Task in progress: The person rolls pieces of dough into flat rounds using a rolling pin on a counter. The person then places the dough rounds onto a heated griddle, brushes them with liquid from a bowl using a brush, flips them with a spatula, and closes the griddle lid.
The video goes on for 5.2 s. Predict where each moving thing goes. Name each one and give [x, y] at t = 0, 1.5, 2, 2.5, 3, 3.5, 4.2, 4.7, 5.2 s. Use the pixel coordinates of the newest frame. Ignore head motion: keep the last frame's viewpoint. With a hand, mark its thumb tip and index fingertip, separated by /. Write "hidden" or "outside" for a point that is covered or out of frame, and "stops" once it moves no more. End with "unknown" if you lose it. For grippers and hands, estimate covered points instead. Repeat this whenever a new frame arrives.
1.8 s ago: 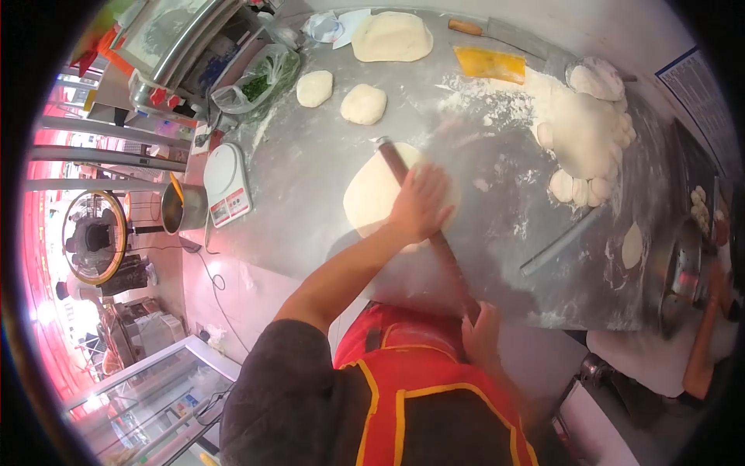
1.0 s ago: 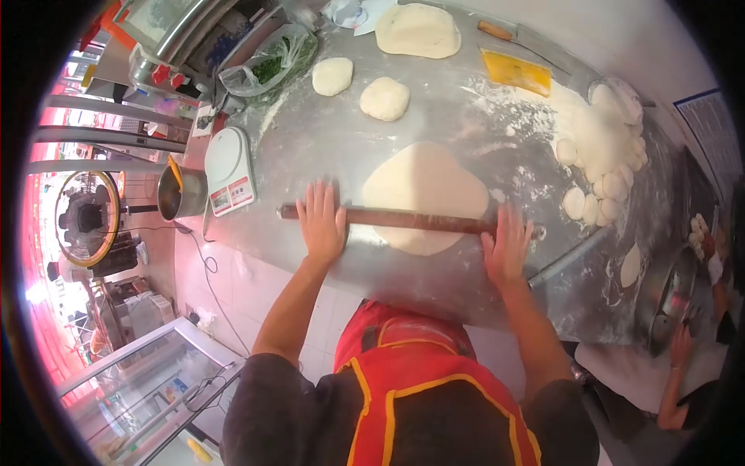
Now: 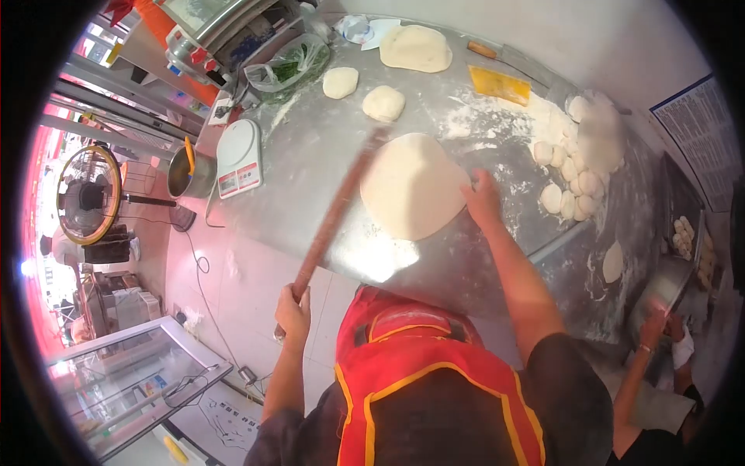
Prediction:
long wooden rolling pin: [331, 226] [262, 158] [262, 158] [262, 158] [276, 181] [389, 224] [407, 158] [402, 221] [403, 173]
flat dough round: [413, 186] [420, 50] stops
piece of pale dough: [383, 104] [386, 109] [374, 128] [395, 164] [416, 201] [417, 182] stops
left hand: [307, 289]/[294, 286] [384, 99]/[376, 82] [381, 117]/[365, 111] [439, 164]/[438, 148] [275, 232]/[262, 227] [341, 250]/[338, 237] [371, 121]/[354, 97] [355, 200]/[341, 175] [367, 131]/[353, 106]
right hand: [465, 187]/[477, 171] [498, 92]/[512, 89] [429, 190]/[430, 167] [423, 157]/[430, 138] [404, 202]/[400, 176] [465, 203]/[456, 174] [470, 124]/[479, 103] [474, 214]/[485, 189] [477, 142]/[487, 120]

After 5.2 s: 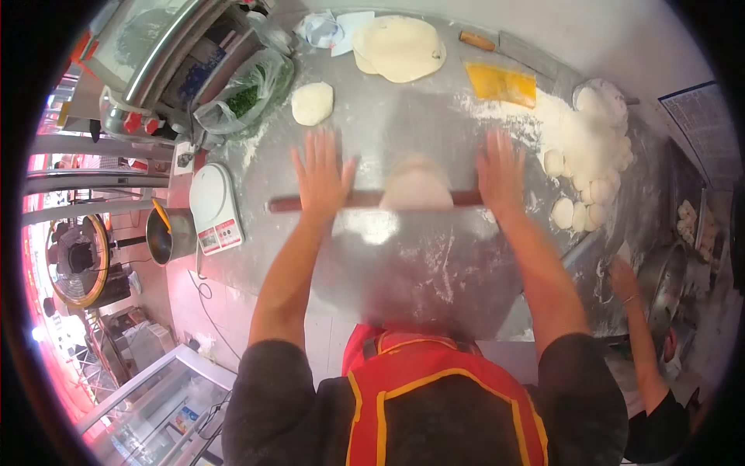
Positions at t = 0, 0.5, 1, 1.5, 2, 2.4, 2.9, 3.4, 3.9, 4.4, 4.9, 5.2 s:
long wooden rolling pin: [398, 199] [391, 272] [397, 282] [418, 222] [416, 231] [411, 255] [411, 217] [395, 271] [405, 270] [431, 230] [426, 228] [424, 238]
piece of pale dough: [417, 186] [411, 224] [390, 213] [429, 214] [429, 214] [429, 214] [429, 214] [392, 217] [390, 180] [442, 215] stops
left hand: [351, 171]/[329, 141] [344, 295]/[343, 285] [357, 303]/[356, 284] [376, 203]/[362, 170] [367, 232]/[348, 201] [352, 249]/[333, 218] [360, 195]/[344, 162] [348, 296]/[343, 282] [350, 299]/[346, 284] [380, 220]/[370, 190] [369, 220]/[360, 189] [370, 233]/[363, 200]
right hand: [482, 167]/[493, 139] [409, 209]/[414, 187] [427, 226]/[413, 226] [496, 216]/[509, 193] [491, 241]/[501, 217] [487, 263]/[500, 239] [491, 212]/[507, 186] [379, 190]/[376, 174] [426, 193]/[434, 184] [490, 247]/[508, 221] [486, 252]/[501, 227] [489, 264]/[508, 241]

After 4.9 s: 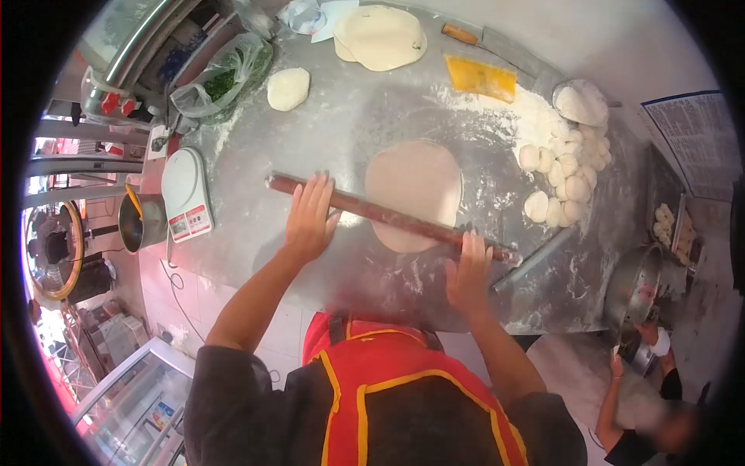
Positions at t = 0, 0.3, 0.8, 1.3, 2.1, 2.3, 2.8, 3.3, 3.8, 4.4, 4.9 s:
long wooden rolling pin: [396, 218] [394, 227] [383, 271] [372, 278] [383, 217] [381, 236] [373, 271] [363, 256] [371, 251] [396, 271] [400, 167]
piece of pale dough: [413, 195] [413, 195] [397, 205] [363, 193] [402, 200] stops
left hand: [338, 207]/[330, 176] [339, 220]/[332, 187] [314, 286]/[311, 281] [309, 296]/[306, 289] [331, 200]/[315, 169] [320, 229]/[309, 202] [313, 312]/[301, 297] [299, 328]/[289, 323] [313, 329]/[299, 330] [334, 312]/[327, 303] [356, 118]/[345, 88]
right hand: [455, 243]/[472, 218] [459, 255]/[479, 233] [392, 170]/[398, 159] [366, 169]/[378, 152] [456, 224]/[472, 197] [454, 263]/[469, 238] [443, 255]/[441, 229] [368, 213]/[360, 187] [380, 212]/[372, 189] [467, 257]/[464, 232] [484, 163]/[499, 140]

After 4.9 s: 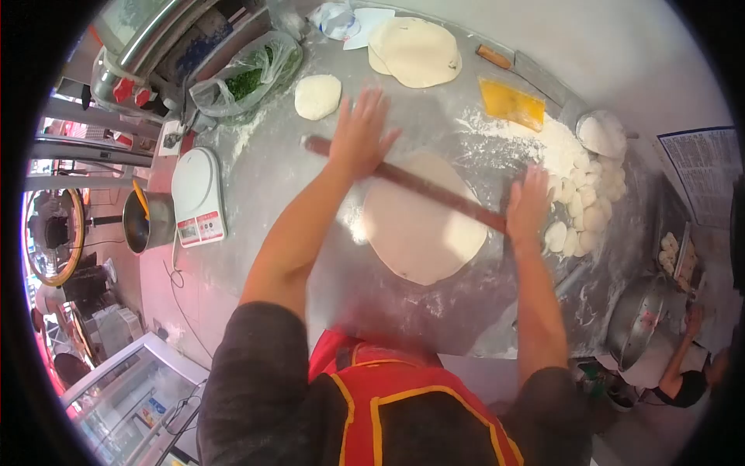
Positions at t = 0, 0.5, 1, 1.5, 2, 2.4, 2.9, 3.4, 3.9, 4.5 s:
long wooden rolling pin: [424, 188] [345, 213] [285, 204] [285, 204] [285, 204] [285, 204] [285, 204] [296, 212] [393, 274] [403, 187]
piece of pale dough: [424, 218] [422, 219] [359, 245] [416, 82] [416, 57] stops
piece of pale dough: [318, 97] [318, 97] [318, 97] [318, 97] [311, 104] [355, 111] [420, 223] stops
left hand: [391, 137]/[381, 104] [283, 286]/[272, 273] [365, 249]/[370, 241] [395, 80]/[393, 69] [324, 93]/[303, 86] [377, 117]/[353, 102] [410, 226]/[399, 199] [276, 265]/[268, 256] [353, 317]/[347, 294] [367, 158]/[347, 124]
right hand: [512, 193]/[529, 171] [488, 221]/[508, 206] [371, 305]/[370, 294] [479, 110]/[473, 99] [449, 190]/[463, 163] [489, 225]/[504, 201] [436, 220]/[449, 198] [402, 222]/[418, 195] [477, 284]/[476, 260] [482, 172]/[495, 147]

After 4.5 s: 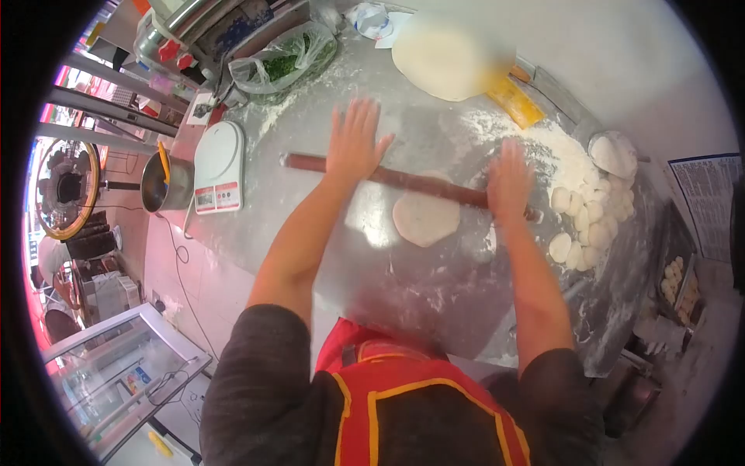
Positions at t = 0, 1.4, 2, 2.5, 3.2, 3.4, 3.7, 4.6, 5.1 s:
long wooden rolling pin: [417, 183] [380, 259] [402, 200] [394, 264] [383, 247] [382, 254] [386, 272] [397, 216] [382, 254]
piece of pale dough: [426, 212] [419, 238] [416, 234] [416, 234] [416, 234] [414, 237] [372, 250] [394, 238] [394, 238]
left hand: [385, 145]/[371, 112] [340, 284]/[340, 275] [363, 174]/[345, 141] [348, 255]/[327, 224] [345, 279]/[336, 255] [346, 286]/[341, 274] [345, 305]/[343, 297] [357, 224]/[337, 196] [336, 282]/[321, 261]
right hand: [493, 172]/[508, 149] [439, 251]/[449, 234] [482, 183]/[495, 160] [473, 264]/[486, 239] [461, 248]/[471, 223] [419, 214]/[422, 197] [351, 231]/[356, 218] [461, 235]/[472, 211] [370, 245]/[376, 212]

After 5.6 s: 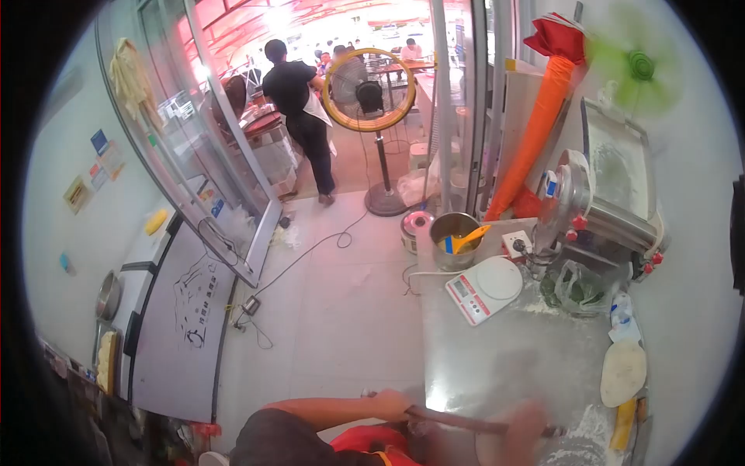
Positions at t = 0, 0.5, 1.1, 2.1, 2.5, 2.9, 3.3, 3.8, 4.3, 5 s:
long wooden rolling pin: [463, 423] [470, 408] [493, 433] [449, 437] [460, 441] [492, 397] [490, 392] [483, 401] [463, 435] [533, 455]
piece of pale dough: [503, 443] [503, 443] [503, 443] [497, 391] [511, 417] stops
left hand: [408, 416]/[410, 405] [416, 404]/[417, 395] [413, 429]/[404, 415] [409, 421]/[411, 413] [408, 422]/[408, 413] [451, 362]/[456, 340] [453, 366]/[462, 342] [442, 378]/[453, 355] [411, 406]/[423, 389] [572, 457]/[591, 434]
right hand: [519, 411]/[536, 397] [524, 394]/[539, 381] [527, 409]/[544, 396] [503, 362]/[508, 357] [515, 461]/[530, 453] [544, 389]/[561, 376] [531, 406]/[547, 391] [516, 428]/[533, 414] [496, 462]/[516, 449] outside

